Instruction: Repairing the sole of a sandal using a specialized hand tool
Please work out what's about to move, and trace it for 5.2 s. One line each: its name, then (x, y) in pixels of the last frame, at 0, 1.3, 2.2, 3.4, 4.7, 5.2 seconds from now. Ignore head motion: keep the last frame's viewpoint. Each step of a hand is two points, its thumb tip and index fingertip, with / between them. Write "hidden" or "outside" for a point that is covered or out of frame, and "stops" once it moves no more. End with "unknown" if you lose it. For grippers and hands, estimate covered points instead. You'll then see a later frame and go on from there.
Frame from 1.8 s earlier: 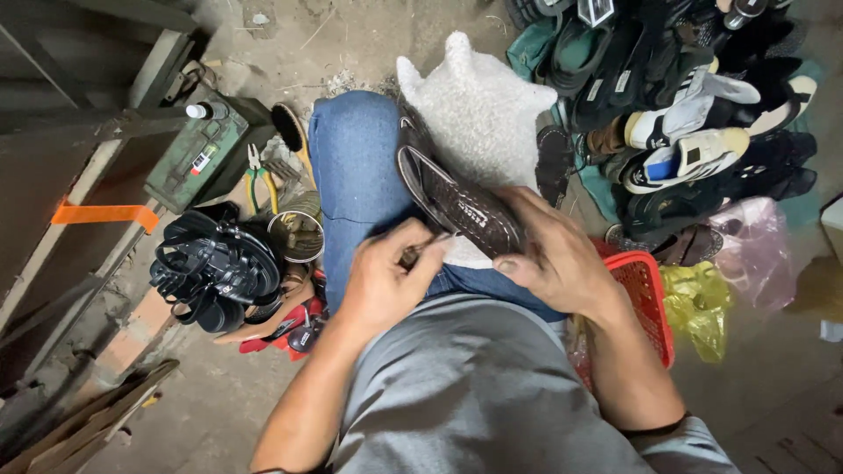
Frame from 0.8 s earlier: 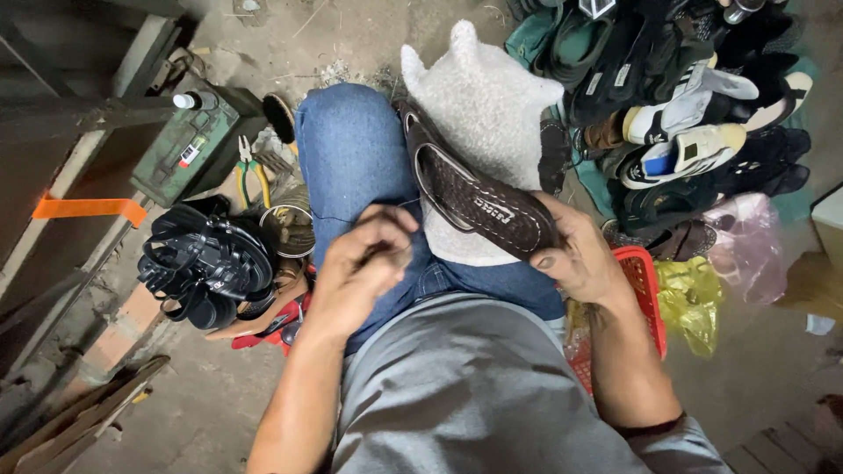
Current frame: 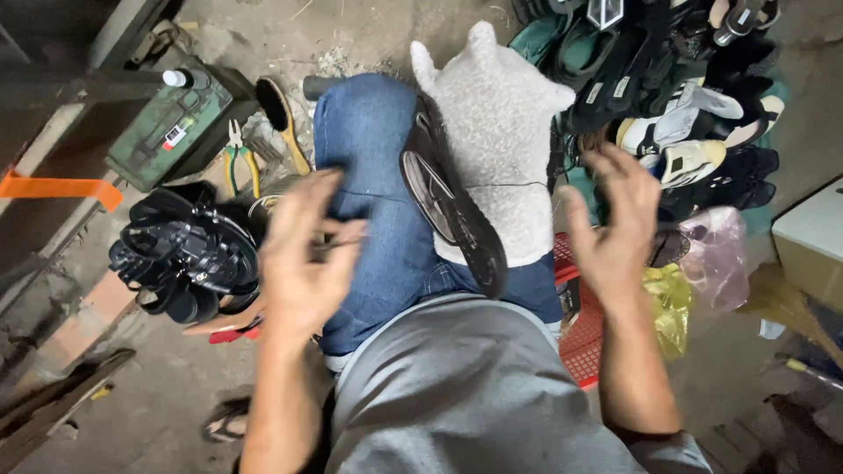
dark brown sandal: (449, 204) (503, 178) (512, 164) (509, 167) (484, 176) (484, 176)
stitching awl: (325, 244) (488, 265) (482, 208) (474, 205) (454, 193) (440, 207)
left hand: (349, 225)/(332, 182) (496, 256)/(504, 211) (479, 238)/(494, 196) (470, 240)/(486, 192) (438, 215)/(470, 183) (457, 206)/(485, 190)
right hand: (560, 192)/(582, 158) (591, 234)/(561, 232) (557, 182)/(546, 213) (552, 191)/(552, 221) (505, 239)/(508, 194) (502, 228)/(505, 194)

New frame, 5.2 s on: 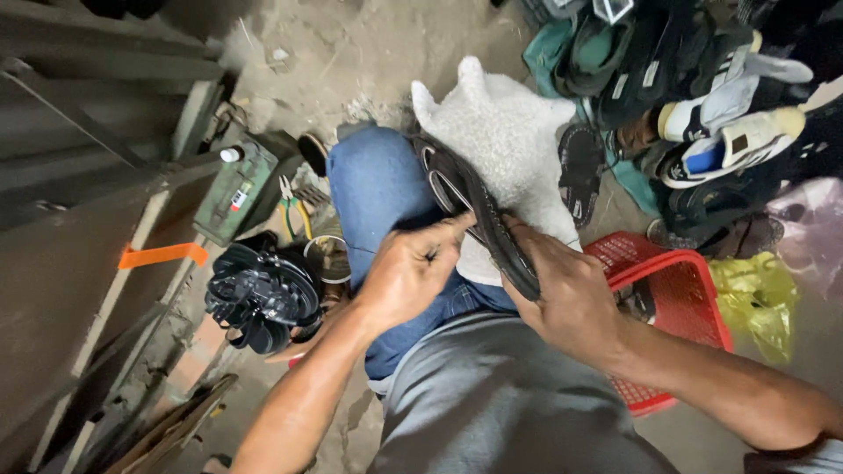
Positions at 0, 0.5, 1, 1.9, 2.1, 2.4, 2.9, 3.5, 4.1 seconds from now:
dark brown sandal: (477, 213) (437, 232) (449, 217) (443, 226) (436, 226) (435, 224) (450, 224) (457, 226) (459, 223)
stitching awl: (441, 246) (398, 243) (434, 232) (419, 240) (405, 242) (335, 274) (419, 250) (417, 255) (415, 259)
left hand: (457, 242)/(482, 224) (420, 250)/(400, 241) (433, 246)/(425, 241) (443, 248)/(422, 231) (433, 247)/(388, 241) (372, 266)/(334, 290) (435, 248)/(443, 234) (442, 277)/(431, 293) (426, 251)/(437, 240)
right hand: (499, 261)/(499, 228) (518, 266)/(523, 244) (504, 253)/(494, 253) (488, 241)/(463, 206) (484, 231)/(470, 193) (464, 233)/(449, 207) (531, 288)/(515, 306) (477, 292)/(485, 214) (492, 284)/(484, 230)

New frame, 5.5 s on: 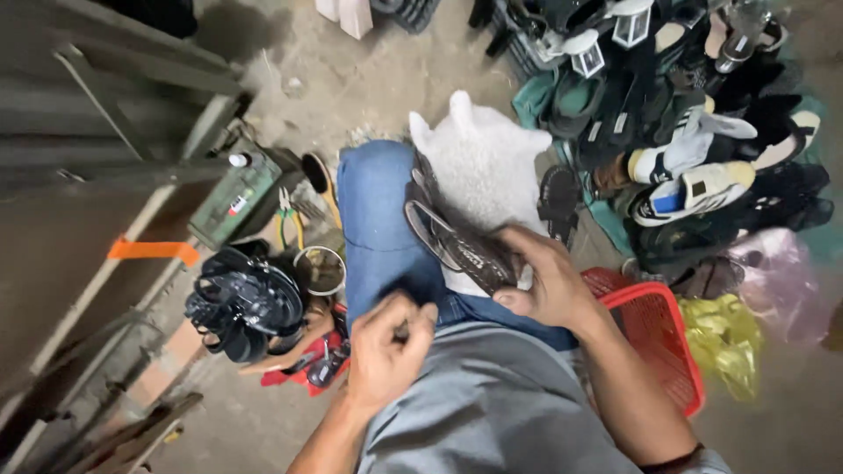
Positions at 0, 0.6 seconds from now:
stitching awl: (400, 333) (399, 267)
left hand: (424, 302)/(414, 327) (410, 263)/(408, 247)
right hand: (486, 296)/(495, 250) (493, 301)/(545, 294)

